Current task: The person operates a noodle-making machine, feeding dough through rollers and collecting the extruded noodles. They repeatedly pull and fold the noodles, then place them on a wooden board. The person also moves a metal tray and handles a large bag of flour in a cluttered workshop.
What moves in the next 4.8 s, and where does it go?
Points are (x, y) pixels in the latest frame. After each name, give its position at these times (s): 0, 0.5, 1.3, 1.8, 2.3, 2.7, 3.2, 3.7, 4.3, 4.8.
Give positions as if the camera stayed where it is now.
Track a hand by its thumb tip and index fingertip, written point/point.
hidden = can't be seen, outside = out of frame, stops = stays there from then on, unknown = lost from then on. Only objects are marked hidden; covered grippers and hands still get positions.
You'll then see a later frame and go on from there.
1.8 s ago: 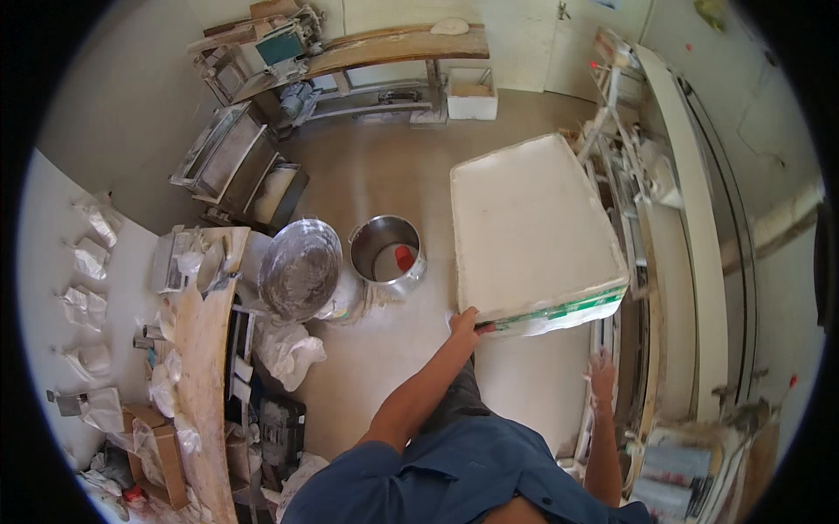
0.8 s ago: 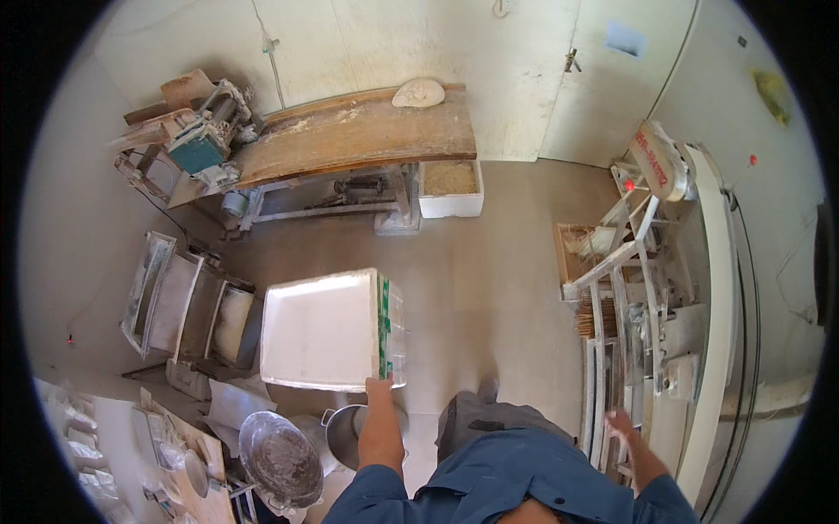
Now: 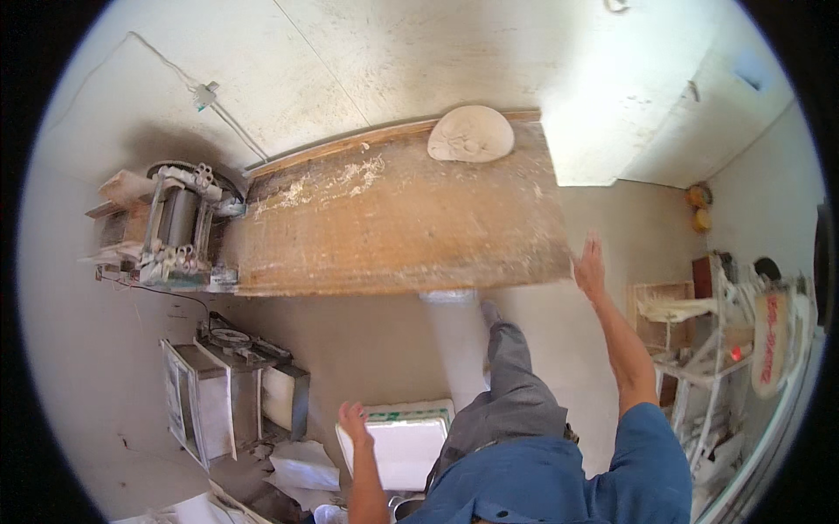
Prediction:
pile of noodle scraps: (321, 186) (321, 186) (324, 194) (299, 206) (310, 243) (298, 264) (297, 263) (297, 263) (261, 278) hidden
left hand: (354, 407)/(347, 403) (284, 349)/(280, 348) (281, 206)/(274, 188) (292, 205)/(287, 184) (296, 222)/(299, 200) (288, 276)/(290, 258) (273, 259)/(266, 250) (279, 264)/(271, 250) (266, 275)/(252, 273) (252, 296)/(243, 292)
right hand: (573, 252)/(591, 234) (397, 209)/(397, 191) (395, 182)/(401, 164) (324, 180)/(320, 168) (409, 203)/(419, 187) (320, 275)/(315, 257) (465, 244)/(474, 234) (382, 297)/(370, 260) (277, 295)/(262, 281) (284, 290)/(289, 286)

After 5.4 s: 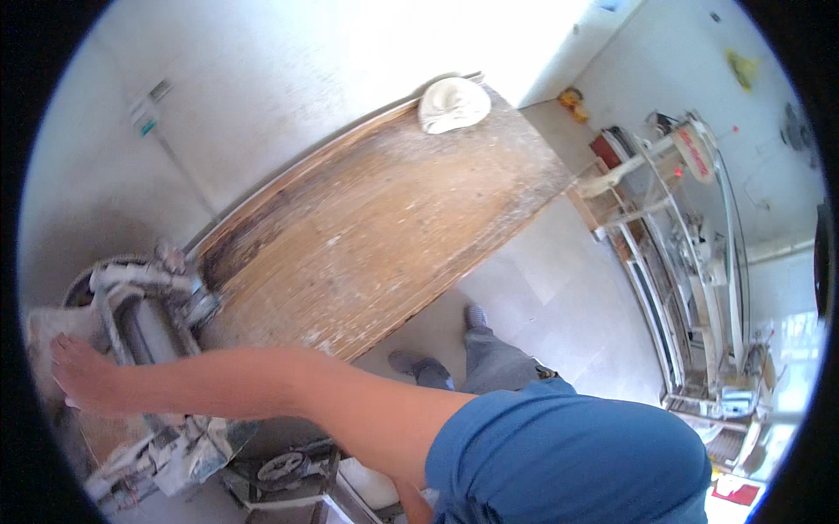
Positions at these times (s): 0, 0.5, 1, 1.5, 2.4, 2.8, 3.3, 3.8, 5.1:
bundle of noodles draped on a wooden stick: (603, 182) (603, 182) (603, 182) (603, 182) (613, 179) (621, 171) (588, 180) stops
thin wooden stick: hidden hidden hidden hidden hidden hidden (596, 278) (628, 183) (615, 174)
left hand: (364, 435)/(354, 432) (419, 348)/(413, 339) (579, 203)/(574, 202) (606, 165)/(605, 166) (611, 184)/(609, 184) (614, 172)/(611, 172) (581, 188)/(578, 189) (573, 190)/(570, 189) (577, 174)/(575, 174)
right hand: (78, 388)/(75, 381) (524, 219)/(518, 216) (579, 164)/(575, 160) (613, 210)/(613, 215) (617, 250)/(618, 253) (617, 259)/(616, 262) (590, 292)/(585, 297) (620, 186)/(617, 186) (613, 175)/(610, 178)

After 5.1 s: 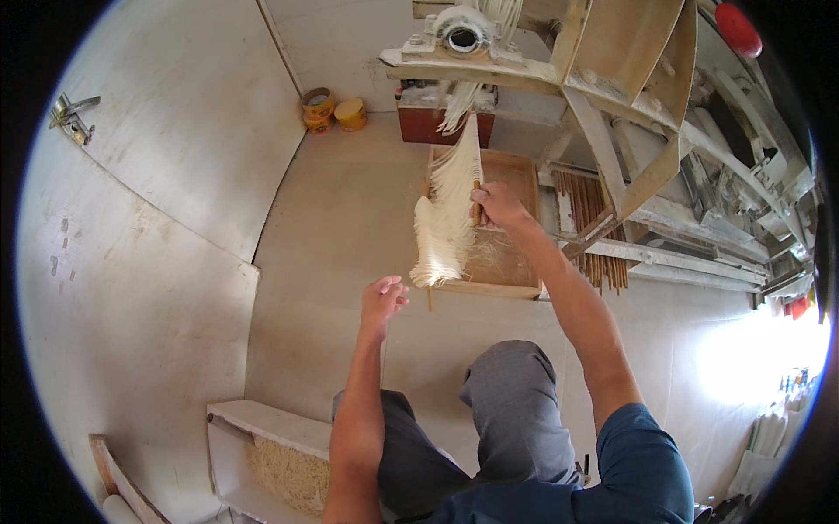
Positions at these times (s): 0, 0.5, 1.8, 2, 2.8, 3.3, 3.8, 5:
bundle of noodles draped on a wooden stick: (435, 244) (435, 244) (432, 248) (438, 238) (432, 194) (390, 257) (399, 284) hidden
thin wooden stick: (476, 177) (489, 188) (485, 177) stops
left hand: (399, 285)/(400, 279) (408, 282)/(409, 277) (419, 280)/(434, 296) (416, 261)/(437, 274) (411, 237)/(420, 264) (362, 316)/(378, 334) (362, 398)/(391, 416) unknown
right hand: (474, 192)/(472, 208) (488, 196)/(487, 206) (447, 223)/(451, 195) (483, 315)/(485, 296) (409, 305)/(402, 298) (406, 259)/(410, 235) (404, 214)/(405, 201) unknown

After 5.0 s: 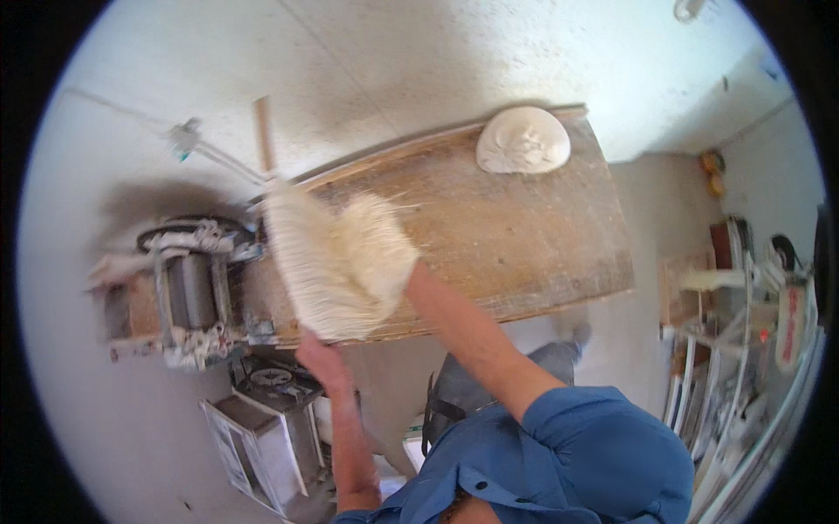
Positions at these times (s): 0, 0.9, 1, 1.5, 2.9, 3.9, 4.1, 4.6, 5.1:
bundle of noodles draped on a wooden stick: (330, 262) (373, 224) (373, 224) (373, 224) (373, 224) (339, 267) (329, 265) (351, 263) (339, 276)
white cloth flour pouch: (523, 141) (523, 141) (523, 141) (513, 137) (547, 155) (534, 168) (536, 167) (468, 190) (327, 264)
left hand: (311, 324)/(326, 318) (456, 225)/(442, 206) (503, 186)/(490, 154) (472, 121)/(455, 103) (535, 111)/(524, 107) (373, 310)/(385, 325) (364, 300)/(376, 320) (403, 293)/(411, 310) (401, 292)/(410, 307)
right hand: (354, 255)/(357, 236) (610, 212)/(627, 198) (605, 216)/(620, 201) (517, 177)/(521, 162) (535, 317)/(518, 292) (532, 174)/(521, 145) (523, 168)/(524, 163) (472, 154)/(472, 144) (325, 238)/(329, 236)

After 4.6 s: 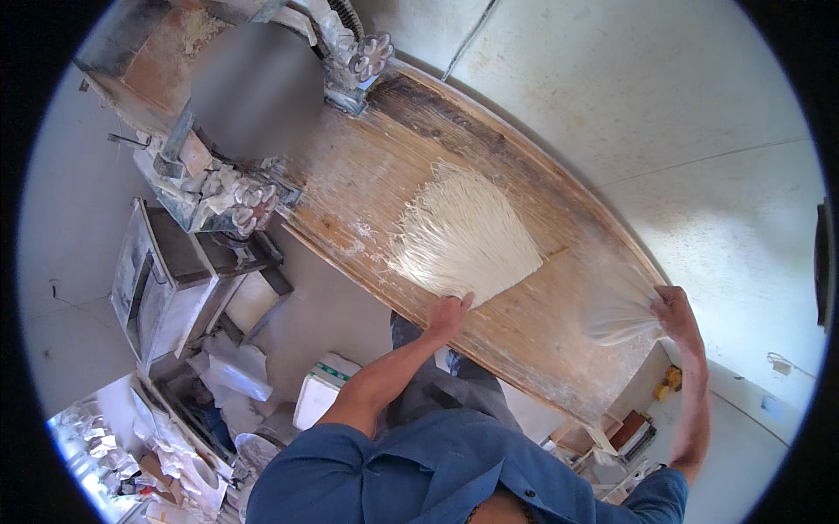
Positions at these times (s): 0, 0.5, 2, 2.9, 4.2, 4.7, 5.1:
bundle of noodles draped on a wooden stick: (468, 238) (443, 237) (377, 161) (362, 173) stops
white cloth flour pouch: (619, 309) (467, 234) (590, 243) (378, 161) (626, 267) (626, 267) hidden
left hand: (471, 297)/(455, 310) (472, 297)/(460, 309) (310, 192)/(317, 206) (324, 190)/(320, 198) (440, 292)/(433, 298) (510, 327)/(511, 319) (526, 417)/(525, 413)
right hand: (656, 308)/(658, 296) (503, 218)/(500, 215) (624, 242)/(628, 234) (407, 168)/(414, 155) (574, 364)/(585, 360) (441, 480)/(444, 477) (357, 427)/(357, 420)

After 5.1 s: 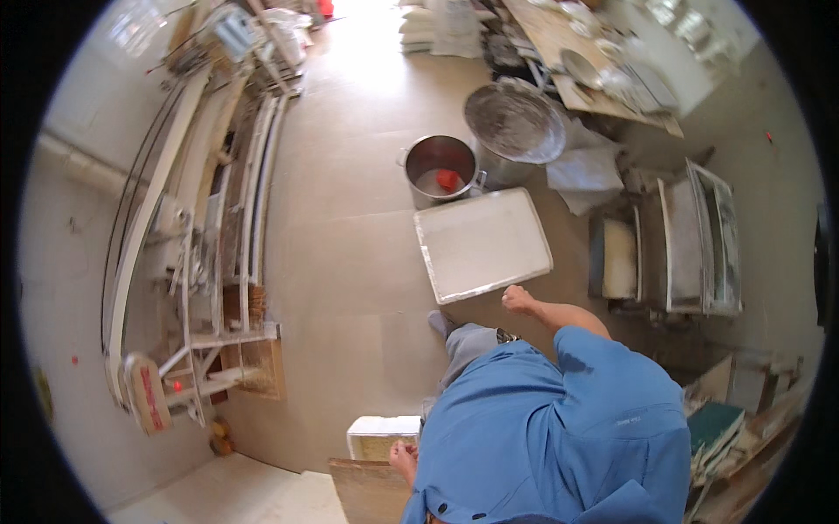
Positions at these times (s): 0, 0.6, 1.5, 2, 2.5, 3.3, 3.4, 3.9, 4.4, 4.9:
left hand: (398, 441)/(400, 439) (352, 361)/(353, 360) (380, 371)/(381, 370) (385, 400)/(386, 400) (393, 412)/(395, 414) (396, 411)/(400, 413) (392, 404)/(397, 407) (349, 352)/(354, 354) (268, 248)/(270, 248) (278, 157)/(280, 158)
right hand: (506, 298)/(509, 303) (512, 329)/(510, 337) (558, 315)/(556, 322) (543, 317)/(541, 322) (542, 300)/(543, 306) (544, 308)/(545, 315) (543, 306)/(543, 313) (505, 258)/(507, 264) (427, 194)/(427, 202) (399, 69)/(401, 75)

